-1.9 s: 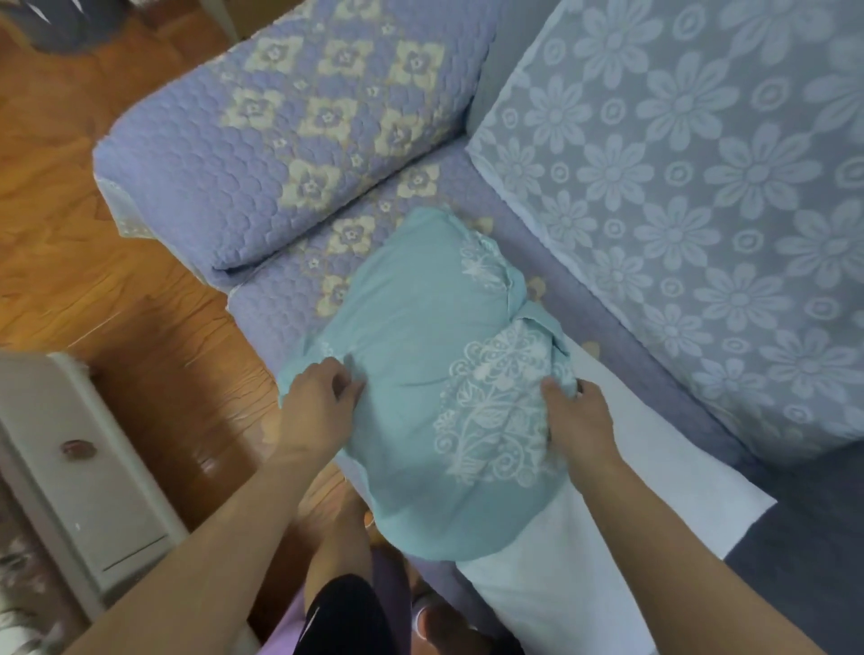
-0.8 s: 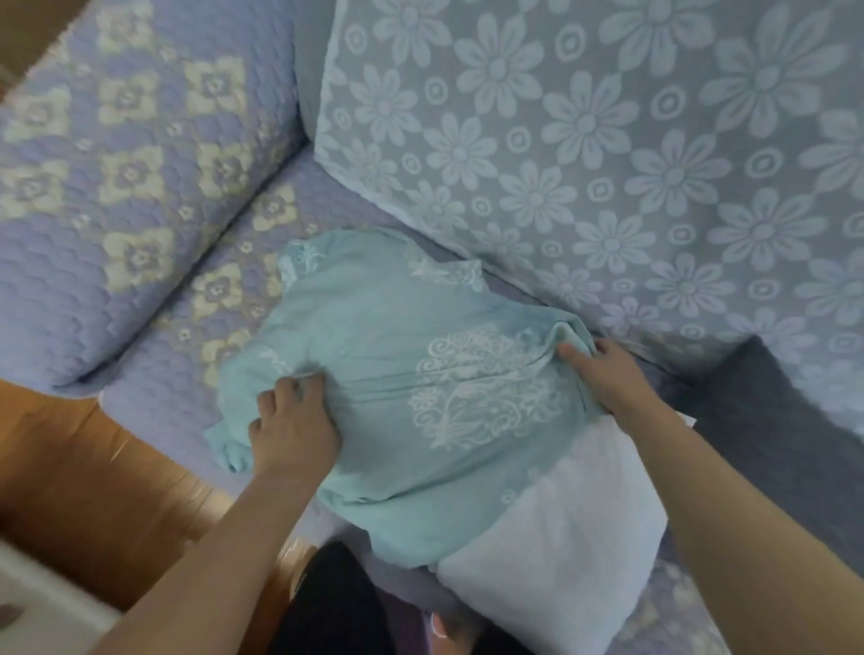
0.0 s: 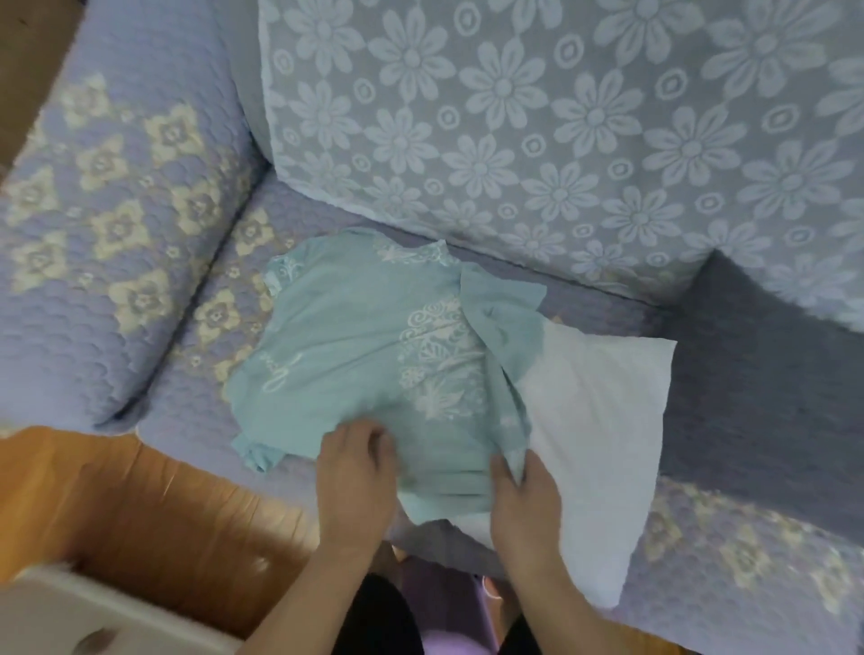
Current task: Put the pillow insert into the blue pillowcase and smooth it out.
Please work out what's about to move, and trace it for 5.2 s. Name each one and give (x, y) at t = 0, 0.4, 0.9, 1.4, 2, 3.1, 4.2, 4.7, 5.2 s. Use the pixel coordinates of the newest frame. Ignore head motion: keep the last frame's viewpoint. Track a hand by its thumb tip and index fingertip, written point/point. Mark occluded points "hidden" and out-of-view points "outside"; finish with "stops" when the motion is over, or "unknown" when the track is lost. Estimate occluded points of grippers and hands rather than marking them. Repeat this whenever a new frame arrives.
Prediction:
light blue printed pillowcase: (385, 365) (445, 384) (422, 387) (419, 389) (415, 375) (409, 385) (393, 385) (392, 386) (359, 376)
white pillow insert: (587, 432) (645, 438) (617, 446) (603, 444) (596, 433) (577, 437) (567, 450) (568, 444) (531, 447)
left hand: (380, 440)/(381, 439) (388, 442)/(385, 400) (299, 431)/(293, 437) (248, 415)/(249, 408) (288, 408)/(312, 416) (306, 464)/(308, 483) (275, 500)/(282, 507) (286, 506)/(286, 506) (275, 419)/(276, 411)
right hand: (498, 459)/(493, 462) (614, 488)/(616, 504) (500, 446)/(503, 400) (337, 445)/(334, 409) (442, 463)/(444, 406) (416, 467)/(429, 416) (343, 460)/(331, 444) (353, 499)/(339, 463) (369, 378)/(384, 385)

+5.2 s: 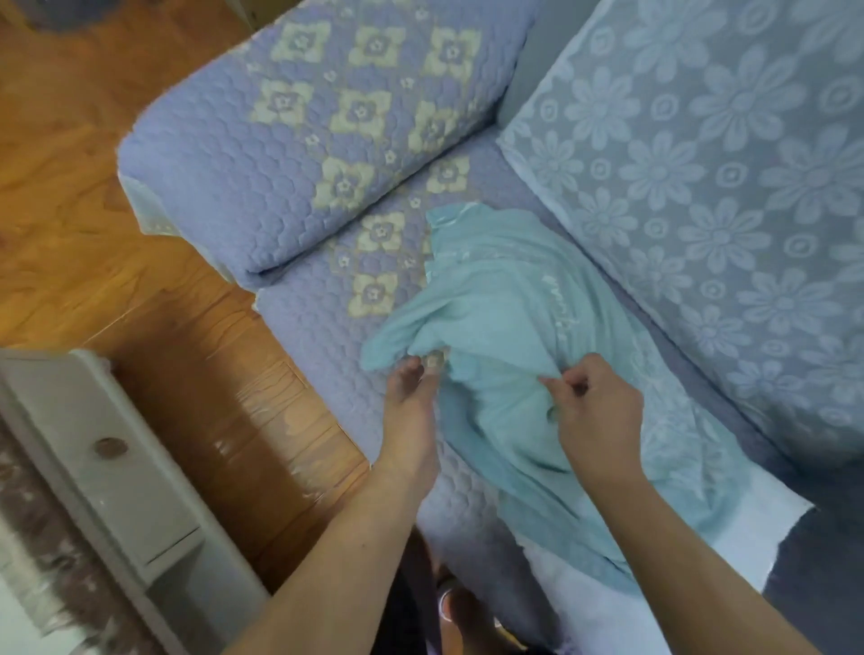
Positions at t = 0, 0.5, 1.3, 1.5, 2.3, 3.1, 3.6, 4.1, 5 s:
light blue printed pillowcase: (547, 371) (542, 379) (582, 419) (582, 426) (575, 418) (581, 435) (587, 417) (586, 436) outside
white pillow insert: (736, 547) (749, 548) (773, 581) (773, 578) (778, 581) (789, 560) (777, 567) (773, 590) outside
left hand: (444, 364)/(445, 357) (433, 452)/(428, 440) (434, 378)/(429, 371) (457, 387)/(442, 386) (463, 488)/(477, 472) (418, 505)/(423, 514) (467, 411)/(441, 395) (505, 444)/(436, 417) outside
right hand: (549, 377)/(567, 393) (509, 422)/(517, 433) (583, 504)/(585, 506) (569, 497)/(573, 512) (545, 424)/(542, 450) (527, 381)/(541, 416) (544, 432)/(557, 461) (551, 448)/(564, 479) outside

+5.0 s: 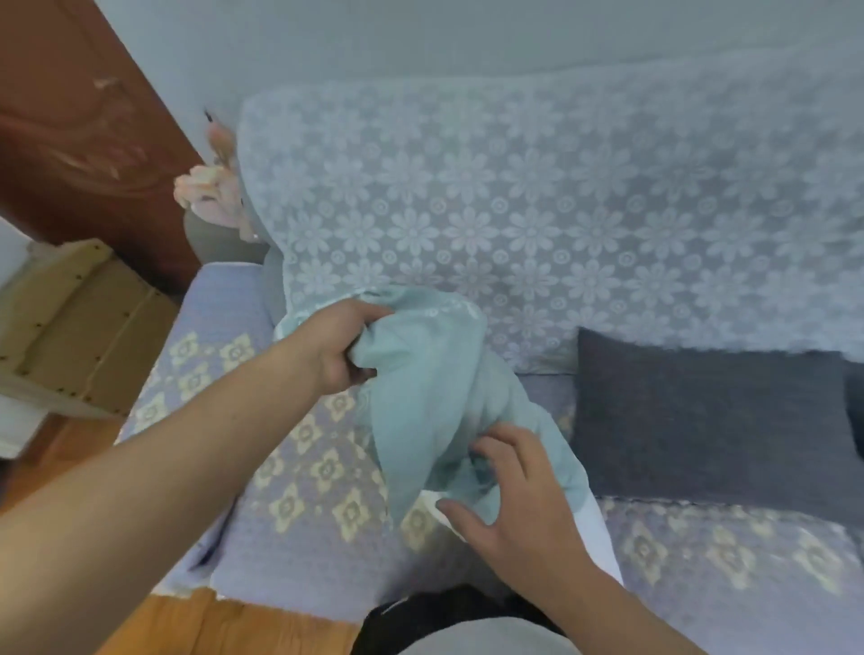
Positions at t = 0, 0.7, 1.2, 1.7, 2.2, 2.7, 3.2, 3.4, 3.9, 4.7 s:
light blue printed pillowcase: (445, 398) (480, 397) (473, 443) (421, 405) (406, 400) (390, 449) (413, 439) (431, 455) (442, 520) (430, 556)
white pillow insert: (594, 540) (537, 535) (608, 576) (492, 557) (382, 538) (384, 544) (412, 465) (421, 439) (441, 384) (409, 417)
left hand: (395, 325)/(405, 319) (403, 274)/(400, 278) (426, 346)/(426, 328) (376, 320)/(375, 320) (336, 389)/(369, 374) (327, 473)/(337, 465) (489, 556)/(517, 546) (407, 367)/(413, 351) (434, 434)/(434, 418) (425, 486)/(424, 465)
right hand: (443, 501)/(470, 450) (572, 512)/(584, 511) (548, 411)/(548, 396) (490, 157)/(486, 146) (513, 284)/(507, 289) (507, 324)/(492, 318) (519, 385)/(503, 382) (542, 415)/(519, 419) (497, 492)/(507, 477) (455, 489)/(460, 475)

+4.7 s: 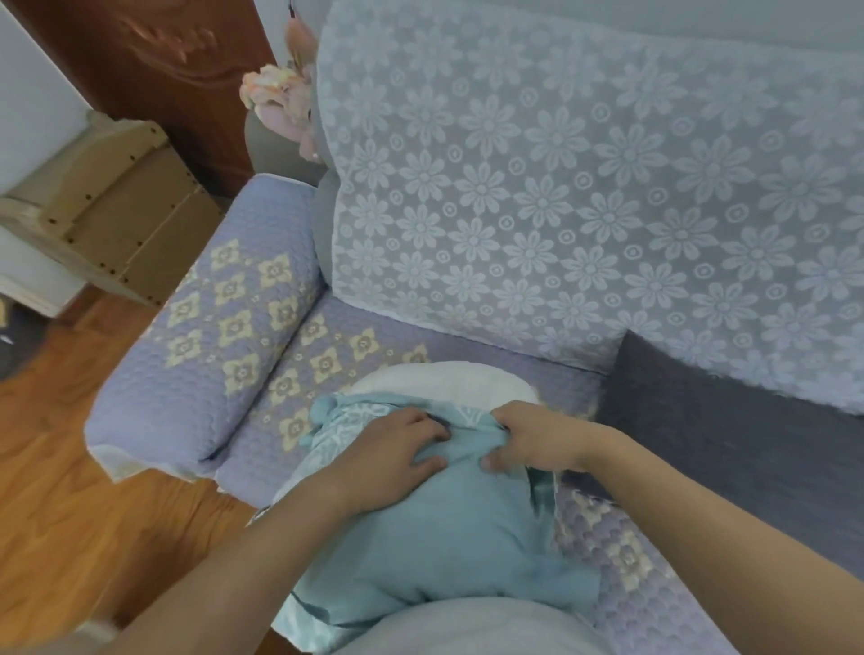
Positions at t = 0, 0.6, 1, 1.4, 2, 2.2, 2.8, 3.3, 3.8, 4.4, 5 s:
light blue printed pillowcase: (439, 520) (379, 409) (414, 422) (468, 362) (499, 329) (498, 323) (505, 353) (512, 394) (520, 404) (538, 391) (522, 385)
white pillow insert: (445, 382) (528, 496) (542, 521) (546, 501) (613, 450) (621, 462) (638, 466) (605, 537) (588, 554) (574, 534) (506, 488)
left hand: (448, 454)/(449, 432) (345, 382)/(338, 331) (294, 310)/(315, 308) (448, 265)/(442, 216) (465, 469)/(460, 424) (475, 469)/(463, 419) (509, 498)/(513, 498) (531, 524)/(535, 525) (519, 536)/(523, 537) (498, 510)/(486, 470) (367, 426)/(366, 449)
right hand: (478, 464)/(483, 451) (413, 316)/(403, 318) (499, 419)/(516, 426) (592, 408)/(599, 396) (563, 432)/(595, 441) (551, 435)/(554, 451) (579, 434)/(607, 445) (676, 481)/(678, 485) (697, 506)/(698, 514) (671, 481)/(656, 494) (653, 375)/(663, 390)

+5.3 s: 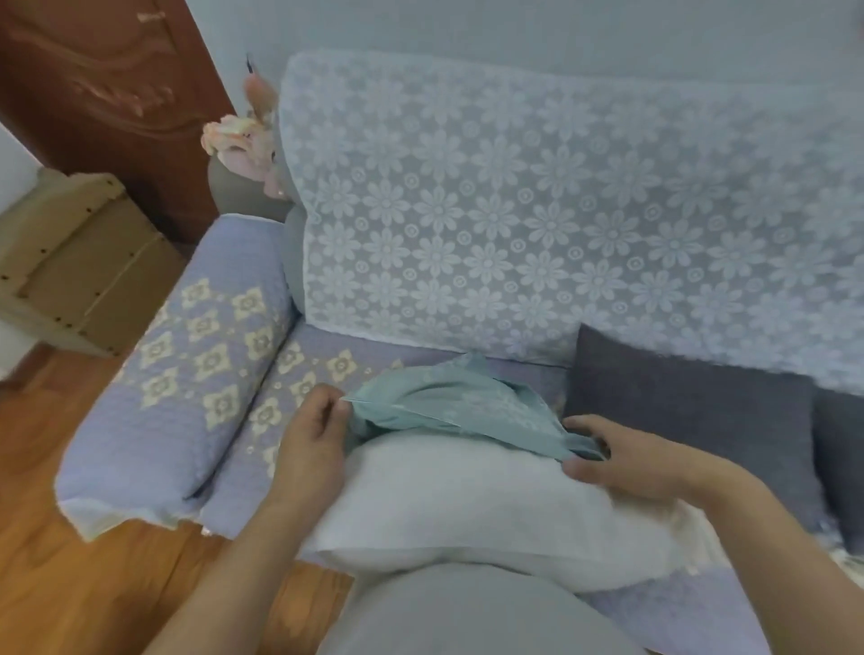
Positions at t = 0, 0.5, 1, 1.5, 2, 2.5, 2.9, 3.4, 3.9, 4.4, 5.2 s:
light blue printed pillowcase: (459, 405) (471, 418) (548, 133) (486, 249) (464, 463) (421, 262) (329, 297) (460, 488) (456, 497) (461, 466) (489, 433)
white pillow insert: (486, 506) (504, 510) (529, 298) (533, 415) (510, 575) (462, 340) (487, 328) (535, 371) (536, 392) (545, 381) (550, 346)
left hand: (344, 403)/(344, 425) (381, 461)/(393, 474) (417, 119)/(413, 151) (458, 149)/(439, 171) (435, 570)/(425, 551) (347, 271)/(352, 277) (377, 182)/(374, 180) (447, 409)/(454, 390) (483, 444)/(494, 435) (449, 370)/(445, 374) (453, 310)/(440, 314)
right hand: (559, 466)/(563, 440) (630, 439)/(639, 468) (700, 86)/(716, 139) (690, 200)/(688, 218) (646, 555)/(615, 544) (552, 334)/(560, 313) (607, 292)/(604, 305) (597, 391)/(591, 384) (499, 462)/(494, 448) (559, 447)/(564, 444) (608, 424)/(612, 436)

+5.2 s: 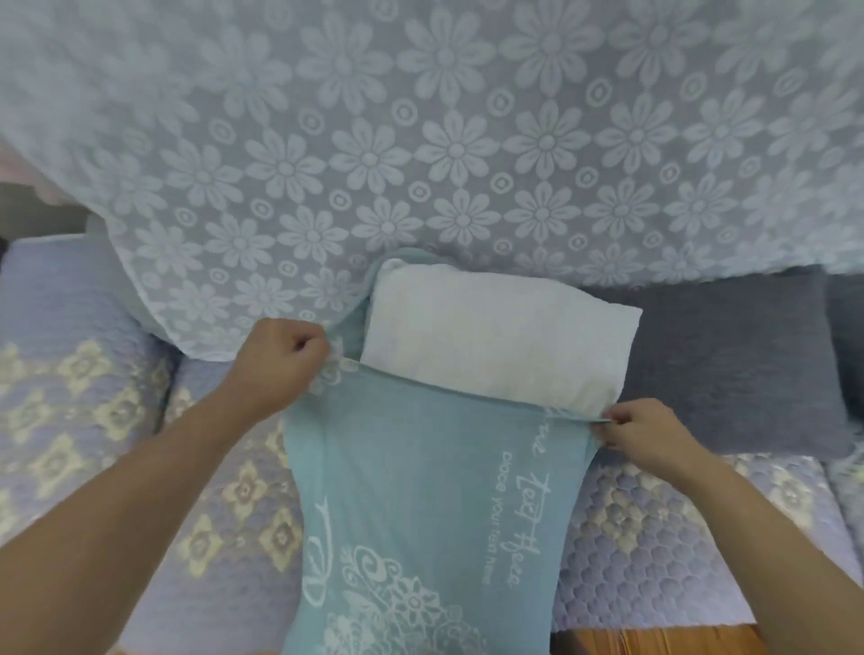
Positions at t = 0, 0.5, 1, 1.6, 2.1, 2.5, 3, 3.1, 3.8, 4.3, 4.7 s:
light blue printed pillowcase: (432, 500) (351, 512) (375, 529) (238, 525) (295, 511) (311, 503) (307, 479) (312, 474) (327, 467) (225, 482) (254, 468)
white pillow insert: (493, 338) (389, 331) (366, 253) (313, 304) (531, 479) (500, 437) (507, 428) (502, 437) (516, 420) (438, 480) (465, 472)
left hand: (321, 345)/(299, 361) (135, 456)/(137, 443) outside outside (423, 529)/(413, 482) (313, 576)/(295, 534) (334, 514)/(315, 477) (338, 510)/(322, 474) (241, 491)/(234, 504) (305, 442)/(298, 415) (323, 443)/(307, 412)
right hand: (593, 430)/(602, 446) (589, 435)/(583, 432) (609, 356)/(590, 365) (546, 469)/(526, 478) outside (405, 483)/(414, 470) (440, 444)/(451, 449) (429, 522)/(432, 516) (486, 452)/(488, 463) (353, 400)/(362, 385) (466, 380)/(497, 368)

